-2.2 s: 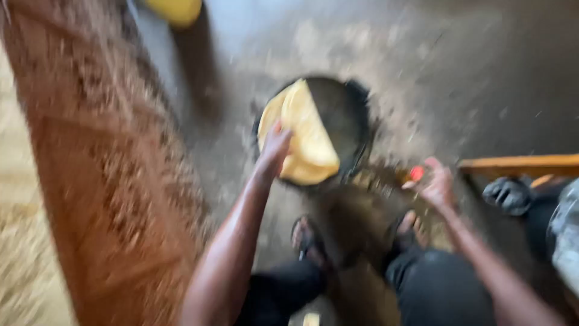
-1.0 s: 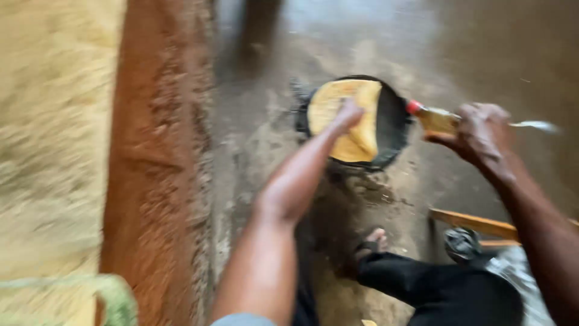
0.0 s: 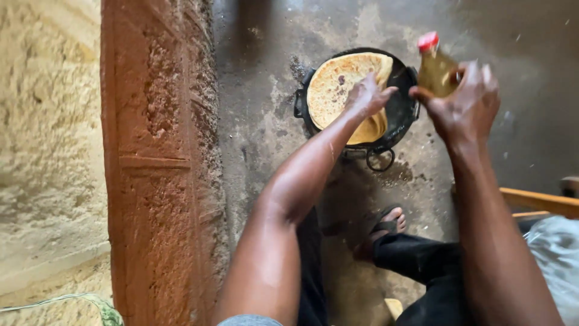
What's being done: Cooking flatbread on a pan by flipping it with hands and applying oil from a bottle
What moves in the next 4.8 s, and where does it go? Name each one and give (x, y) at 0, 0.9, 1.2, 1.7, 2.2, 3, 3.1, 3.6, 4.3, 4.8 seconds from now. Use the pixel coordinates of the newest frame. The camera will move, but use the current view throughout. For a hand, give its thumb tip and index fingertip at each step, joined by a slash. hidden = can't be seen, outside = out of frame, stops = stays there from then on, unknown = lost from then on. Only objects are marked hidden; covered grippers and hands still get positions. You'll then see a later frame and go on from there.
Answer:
oil bottle with red cap: (439, 72) (436, 32) (436, 39) (430, 43) (442, 53) (442, 56) (439, 57) (435, 58) (434, 52) (448, 59)
metal spoon: hidden (499, 89) (498, 95) (489, 100) (495, 108) (499, 113) (497, 115) (490, 113) (487, 112) (494, 118)
left hand: (396, 88)/(376, 76) (380, 100)/(376, 73) (385, 114)/(389, 82) (381, 96)/(371, 67) (397, 108)/(395, 72) (390, 124)/(395, 95) (394, 113)/(389, 85) (386, 105)/(383, 80) (381, 108)/(371, 76) (376, 89)/(361, 65)
right hand: (406, 86)/(455, 83) (406, 55)/(448, 37) (410, 62)/(448, 46) (408, 66)/(440, 47) (420, 67)/(453, 51) (419, 77)/(453, 56) (418, 78)/(450, 58) (416, 76)/(446, 56) (414, 75)/(444, 53) (427, 73)/(455, 57)

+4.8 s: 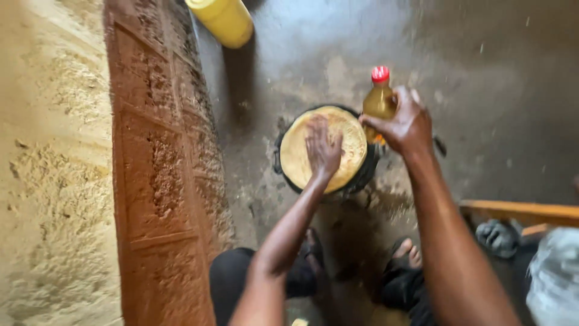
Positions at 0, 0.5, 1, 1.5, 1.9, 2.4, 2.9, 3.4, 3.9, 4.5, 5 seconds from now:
oil bottle with red cap: (379, 104) (379, 102) (372, 99) (384, 104) (381, 103) (372, 103) (367, 104) (392, 103) (389, 101) (388, 104) (390, 149)
metal spoon: (439, 145) (443, 141) (437, 141) (449, 145) (444, 142) (441, 138) (433, 138) (454, 144) (452, 144) (455, 147) (469, 142)
left hand: (342, 134)/(325, 117) (360, 150)/(354, 123) (352, 147)/(350, 118) (349, 132)/(332, 110) (351, 133)/(334, 112) (361, 152)/(356, 128) (353, 137)/(345, 117) (360, 153)/(354, 126) (362, 166)/(367, 139) (349, 145)/(331, 123) (384, 129)/(381, 116)
right hand: (364, 120)/(388, 100) (366, 120)/(389, 99) (357, 119)/(384, 99) (366, 122)/(392, 99) (363, 121)/(391, 100) (360, 122)/(383, 99) (356, 122)/(377, 101) (372, 117)/(404, 98) (368, 117)/(398, 98) (367, 120)/(398, 101) (382, 136)/(388, 122)

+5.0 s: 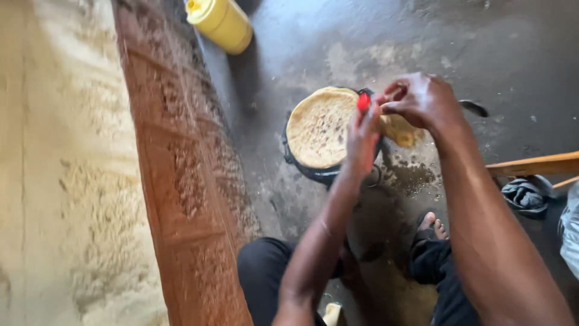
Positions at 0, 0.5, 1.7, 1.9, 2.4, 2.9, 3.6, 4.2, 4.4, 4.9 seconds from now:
oil bottle with red cap: (391, 124) hidden (411, 178) stops
metal spoon: (471, 107) (431, 116) (380, 103) (373, 105) (376, 110) (376, 113) (383, 116) (356, 86) (369, 84) (379, 104)
left hand: (381, 104)/(380, 93) (458, 180)/(445, 159) (368, 128)/(362, 101) (363, 114)/(350, 95) (364, 142)/(363, 113) (353, 128)/(340, 108) (327, 120)/(328, 115) (339, 121)/(343, 119) (353, 133)/(358, 116) (363, 134)/(358, 109)
right hand: (381, 112)/(386, 98) (352, 106)/(364, 88) (382, 70)/(380, 88) (379, 74)/(375, 95) (381, 85)/(379, 101) (386, 91)/(380, 104) (402, 93)/(388, 107) (379, 71)/(368, 81) (391, 65)/(380, 77) (392, 80)/(383, 95)

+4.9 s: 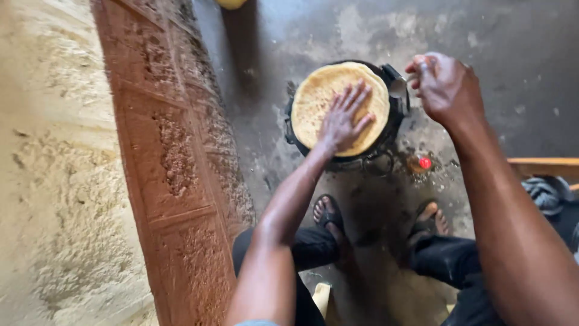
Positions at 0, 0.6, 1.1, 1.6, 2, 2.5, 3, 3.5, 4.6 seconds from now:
stack of flatbreads: (340, 109) (342, 112) (333, 112) (332, 113) (335, 113) (325, 114) (325, 116) (274, 124) (338, 102)
metal spoon: (402, 85) (401, 92) (361, 95) (371, 97) (384, 95) (368, 78) (397, 104) hidden (393, 102)
single pale flatbread: hidden hidden hidden hidden (363, 120) (363, 120) (355, 117) (338, 113) hidden
left hand: (373, 116)/(369, 88) (310, 90)/(320, 86) (320, 103)/(322, 101) (357, 110)/(353, 100) (360, 98)/(360, 92) (332, 104)/(330, 101) (335, 101)/(334, 97) (269, 122)/(269, 111) (333, 145)/(348, 129)
right hand: (421, 57)/(407, 74) (436, 61)/(419, 78) (379, 74)/(366, 86) (392, 73)/(381, 88) (415, 70)/(397, 82) (394, 59)/(380, 69) (416, 87)/(406, 95) (367, 115)/(373, 113) (407, 107)/(407, 104)

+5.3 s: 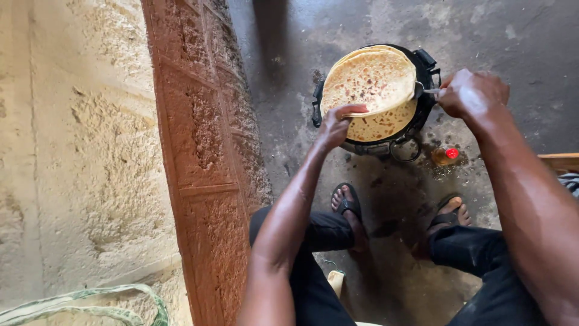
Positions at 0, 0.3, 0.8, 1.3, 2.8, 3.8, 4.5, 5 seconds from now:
stack of flatbreads: (368, 83) (369, 91) (371, 95) (371, 94) (370, 90) (350, 100) (358, 97) (357, 96)
oil bottle with red cap: (444, 157) (444, 157) (444, 157) (444, 157) (444, 157) (444, 157) (437, 151) (482, 90)
metal spoon: (425, 91) (427, 88) (423, 62) (421, 72) (434, 90) (495, 84) (479, 177) hidden
left hand: (355, 119)/(367, 110) (347, 128)/(369, 125) (391, 105)/(390, 94) (409, 102)/(407, 77) (372, 86)/(364, 69) (353, 91)/(353, 83) (358, 94)/(360, 82) (360, 92)/(359, 81)
right hand: (443, 96)/(442, 95) (450, 94)/(443, 91) (445, 69)/(445, 68) (434, 72)/(430, 80) (463, 51)/(458, 58) (556, 44)/(532, 33) (435, 158)/(444, 145) (465, 97)/(491, 105)

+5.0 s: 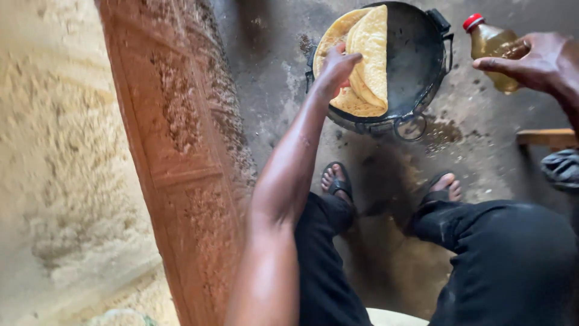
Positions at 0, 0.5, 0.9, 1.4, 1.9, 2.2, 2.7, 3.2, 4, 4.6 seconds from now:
stack of flatbreads: (356, 62) (364, 63) (370, 62) (367, 58) (374, 58) (381, 68) (378, 65) (380, 55) (378, 54) (374, 59)
oil bottle with red cap: (497, 54) (464, 38) (479, 48) (478, 15) outside outside outside outside outside outside
left hand: (361, 57)/(358, 44) (372, 55)/(376, 47) (379, 53)/(381, 43) (418, 30)/(394, 31) (413, 74)/(421, 40) (424, 49)/(418, 20) (417, 73)/(423, 34) (413, 74)/(417, 35) (424, 60)/(425, 21) (405, 31)/(387, 11)
right hand: (473, 63)/(497, 73) (471, 47)/(515, 13) (493, 66)/(545, 21) (450, 43)/(505, 22) outside outside outside outside outside outside

